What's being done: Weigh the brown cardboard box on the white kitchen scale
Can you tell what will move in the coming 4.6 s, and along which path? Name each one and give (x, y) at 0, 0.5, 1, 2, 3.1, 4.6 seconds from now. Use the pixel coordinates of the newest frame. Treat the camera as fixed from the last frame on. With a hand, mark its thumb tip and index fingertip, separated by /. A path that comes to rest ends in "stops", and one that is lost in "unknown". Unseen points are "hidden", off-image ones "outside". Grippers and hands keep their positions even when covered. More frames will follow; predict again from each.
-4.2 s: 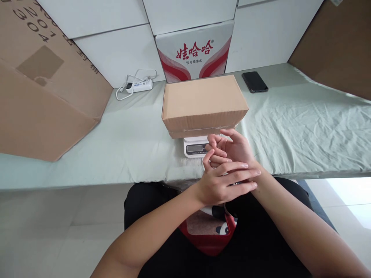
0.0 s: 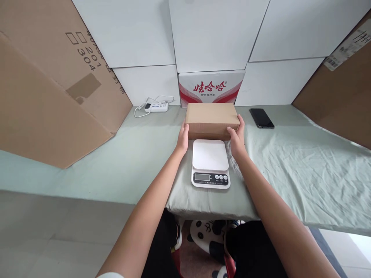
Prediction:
brown cardboard box: (211, 121) (212, 121) (213, 121) (215, 137) (215, 141) (216, 140)
left hand: (187, 121)/(191, 117) (186, 121)/(187, 116) (187, 125)/(189, 121) (182, 150)/(183, 140) (184, 154)/(182, 140) (149, 146)/(153, 135)
right hand: (227, 129)/(237, 115) (228, 128)/(239, 114) (228, 129)/(237, 115) (236, 151)/(253, 131) (234, 159)/(253, 137) (273, 150)/(273, 139)

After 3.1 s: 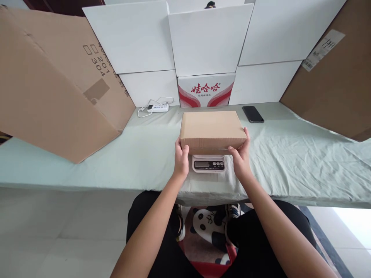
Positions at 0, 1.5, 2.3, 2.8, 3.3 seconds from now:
left hand: (186, 142)/(183, 133) (155, 138)/(158, 129) (157, 139)/(160, 129) stops
right hand: (228, 146)/(244, 127) (260, 137)/(260, 129) (259, 137)/(253, 129) (257, 136)/(250, 130) (257, 135)/(248, 130)

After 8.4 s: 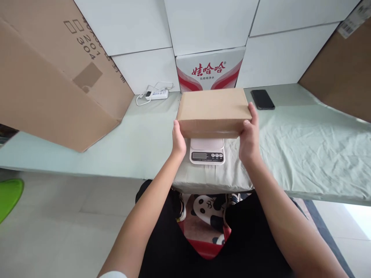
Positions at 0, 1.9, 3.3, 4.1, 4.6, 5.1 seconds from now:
brown cardboard box: (213, 114) (212, 104) (212, 100) (211, 119) stops
left hand: (172, 116)/(185, 111) (180, 109)/(189, 104) (180, 112)/(186, 104) (178, 132)/(178, 127) stops
right hand: (244, 115)/(248, 99) (234, 108)/(239, 99) (226, 116)/(236, 98) (229, 140)/(238, 121) (228, 144)/(237, 126) (229, 143)/(239, 126)

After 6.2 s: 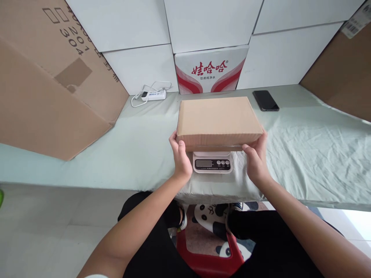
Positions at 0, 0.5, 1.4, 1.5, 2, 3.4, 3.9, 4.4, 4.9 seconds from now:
brown cardboard box: (218, 124) (218, 124) (218, 124) (218, 125) (218, 124) (211, 105) (210, 105) (209, 105) (209, 100)
left hand: (180, 138)/(178, 131) (176, 136)/(178, 129) (166, 131)/(172, 126) (166, 131)/(172, 126) (165, 130)/(173, 126) (179, 107)/(186, 106) unknown
right hand: (241, 144)/(250, 123) (243, 144)/(253, 122) (243, 144)/(256, 120) (243, 144)/(256, 120) (244, 143)/(256, 120) (231, 114)/(237, 100) unknown

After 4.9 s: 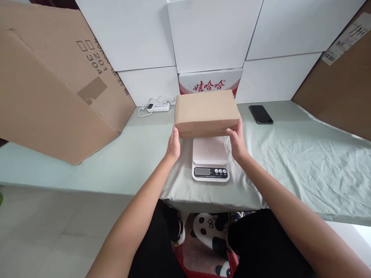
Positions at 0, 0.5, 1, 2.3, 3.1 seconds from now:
brown cardboard box: (207, 114) (212, 125) (215, 131) (216, 136) (216, 136)
left hand: (174, 125)/(183, 120) (174, 137)/(186, 129) (177, 143)/(187, 133) (179, 143)/(189, 142) (170, 142)/(177, 135)
right hand: (225, 129)/(230, 111) (234, 143)/(239, 123) (238, 148)/(244, 129) unknown

